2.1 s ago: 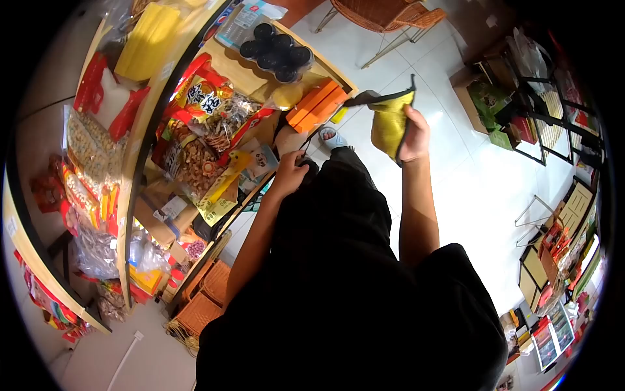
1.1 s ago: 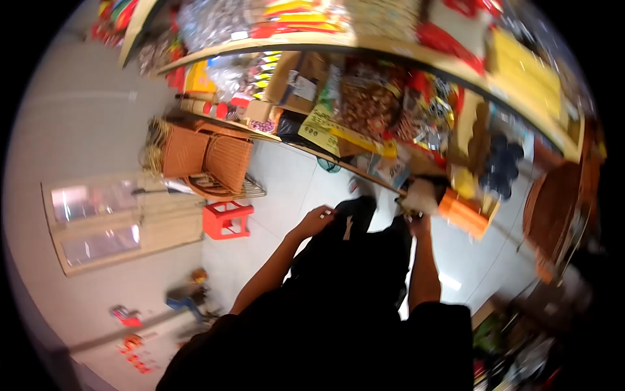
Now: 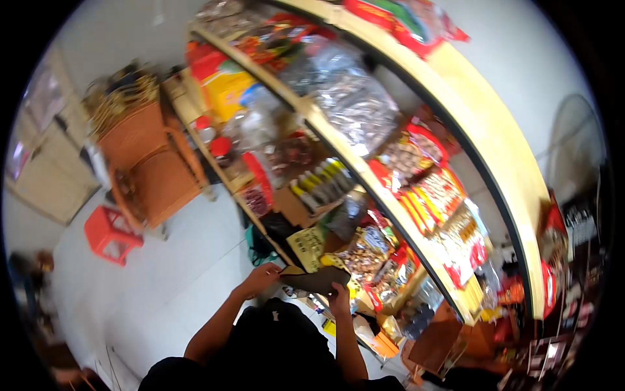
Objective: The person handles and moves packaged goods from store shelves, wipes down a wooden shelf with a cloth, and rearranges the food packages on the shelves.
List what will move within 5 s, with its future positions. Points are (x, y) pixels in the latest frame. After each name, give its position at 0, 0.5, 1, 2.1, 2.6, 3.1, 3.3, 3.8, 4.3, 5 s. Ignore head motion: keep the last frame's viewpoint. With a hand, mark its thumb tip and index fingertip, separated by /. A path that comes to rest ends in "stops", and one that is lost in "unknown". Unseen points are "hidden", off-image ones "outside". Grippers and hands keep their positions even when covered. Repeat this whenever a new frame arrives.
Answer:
gray and yellow cleaning cloth: (314, 281) (527, 233) (506, 187) (499, 140) (493, 131) (488, 125) stops
left hand: (276, 274)/(279, 271) (453, 108)/(458, 102) (454, 82)/(446, 83) stops
right hand: (334, 283)/(334, 280) (531, 249)/(539, 244) (512, 162)/(514, 171) (490, 117)/(494, 111) (482, 116)/(483, 106) (479, 107)/(479, 105) (479, 109)/(479, 103) (481, 113)/(476, 104) (483, 113)/(478, 106) (487, 115)/(479, 106)

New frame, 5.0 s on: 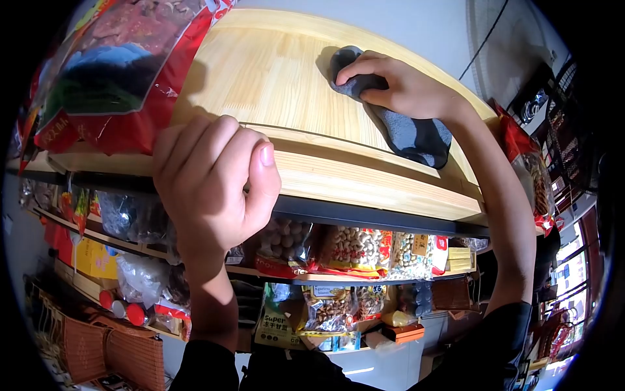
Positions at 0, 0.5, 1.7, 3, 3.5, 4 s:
gray and yellow cleaning cloth: (394, 110) (393, 111) (395, 114) (417, 118) (451, 132) (477, 160)
left hand: (261, 139)/(249, 150) (260, 141)/(250, 156) (264, 134)/(251, 143) (261, 143)/(248, 157) (261, 143)/(248, 160) (264, 139)/(248, 163)
right hand: (375, 92)/(353, 86) (376, 92)/(351, 84) (380, 92)/(359, 90) (383, 85)/(370, 70) (426, 103)/(417, 87) (488, 165)/(476, 148)

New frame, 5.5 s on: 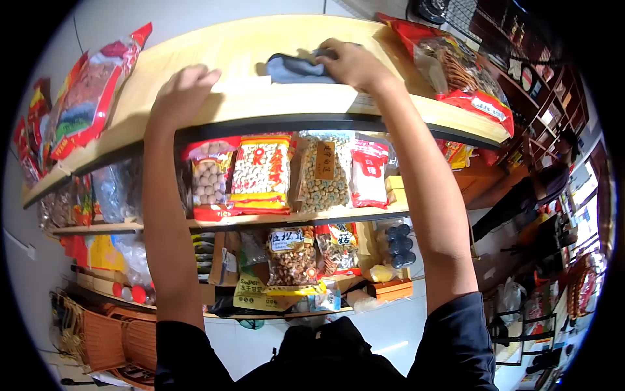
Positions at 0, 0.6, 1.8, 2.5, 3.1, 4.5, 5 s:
gray and yellow cleaning cloth: (305, 68) (306, 69) (312, 66) (365, 68) (380, 73) (361, 78) (368, 81)
left hand: (212, 83)/(203, 77) (215, 74)/(206, 90) (270, 79)/(270, 82) (266, 83)/(267, 84) (266, 81)/(265, 84) unknown
right hand: (322, 56)/(326, 48) (318, 57)/(323, 55) (324, 50)/(328, 46) (365, 47)/(362, 32) (365, 70)/(363, 68) (373, 76)/(369, 75) (383, 75)/(376, 74)

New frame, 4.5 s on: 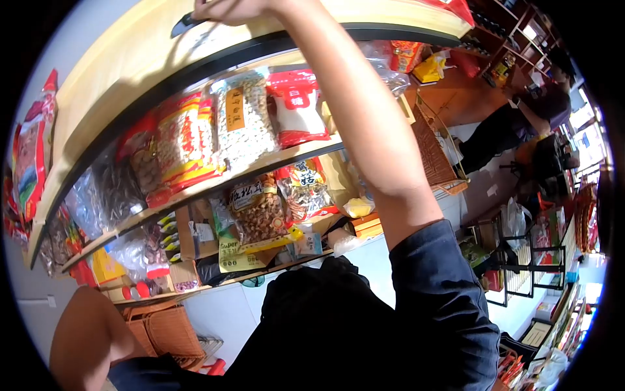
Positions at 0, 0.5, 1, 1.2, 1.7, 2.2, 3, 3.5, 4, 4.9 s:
gray and yellow cleaning cloth: (195, 20) (194, 22) (226, 8) (225, 7) (221, 9) outside (337, 179) stops
red and yellow bag of brown dried mushrooms: (444, 6) (444, 6) (444, 6) (444, 6) (444, 6) (444, 6) (444, 6) (444, 6) (444, 6) outside
right hand: (200, 11)/(208, 9) (206, 4)/(213, 5) (198, 8)/(204, 5) (196, 9)/(202, 6) (207, 16)/outside outside (346, 180)/(355, 166) (344, 205)/(344, 203) (364, 188)/(362, 185) outside

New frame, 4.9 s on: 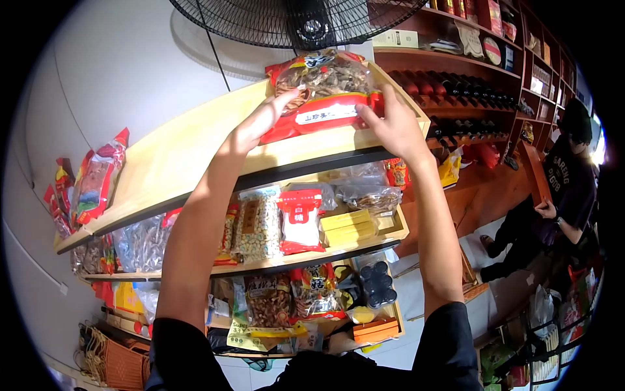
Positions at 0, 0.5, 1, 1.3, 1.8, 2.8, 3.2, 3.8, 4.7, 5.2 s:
red and yellow bag of brown dried mushrooms: (322, 93) (253, 105) (169, 137) (159, 215) (233, 322) (330, 388) (324, 372) (296, 303) (302, 292) (302, 292)
left hand: (295, 89)/(298, 93) (216, 106)/(228, 112) (130, 162)/(139, 157) (131, 282)/(120, 258) outside/(197, 361) outside outside/(301, 379) (283, 313)/(277, 301) (248, 317)/(250, 315) (232, 314)/(232, 312)
right hand: (362, 106)/(378, 89) (289, 116)/(303, 92) (208, 141)/(209, 104) (241, 222)/(241, 157) (293, 379)/(299, 322) outside/(361, 368) (354, 379)/(355, 353) (321, 310)/(323, 292) (347, 313)/(348, 299) (357, 333)/(358, 327)

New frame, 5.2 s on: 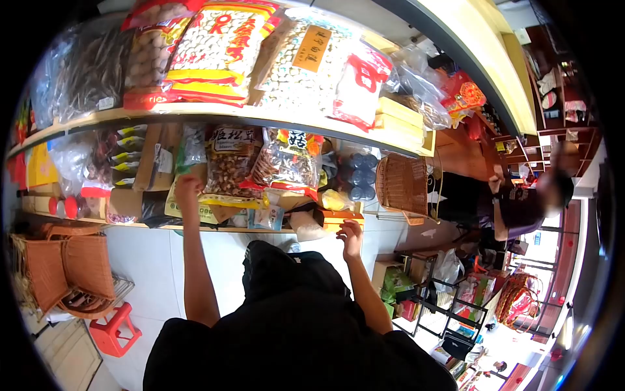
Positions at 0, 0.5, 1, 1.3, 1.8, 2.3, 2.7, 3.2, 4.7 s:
left hand: (194, 179)/(194, 175) (284, 203)/(289, 196) outside outside unknown
right hand: (344, 228)/(345, 220) (353, 240)/(350, 235) (344, 241)/(344, 234) (337, 258)/(336, 251) (332, 267)/(330, 260) (211, 202)/(203, 205) unknown

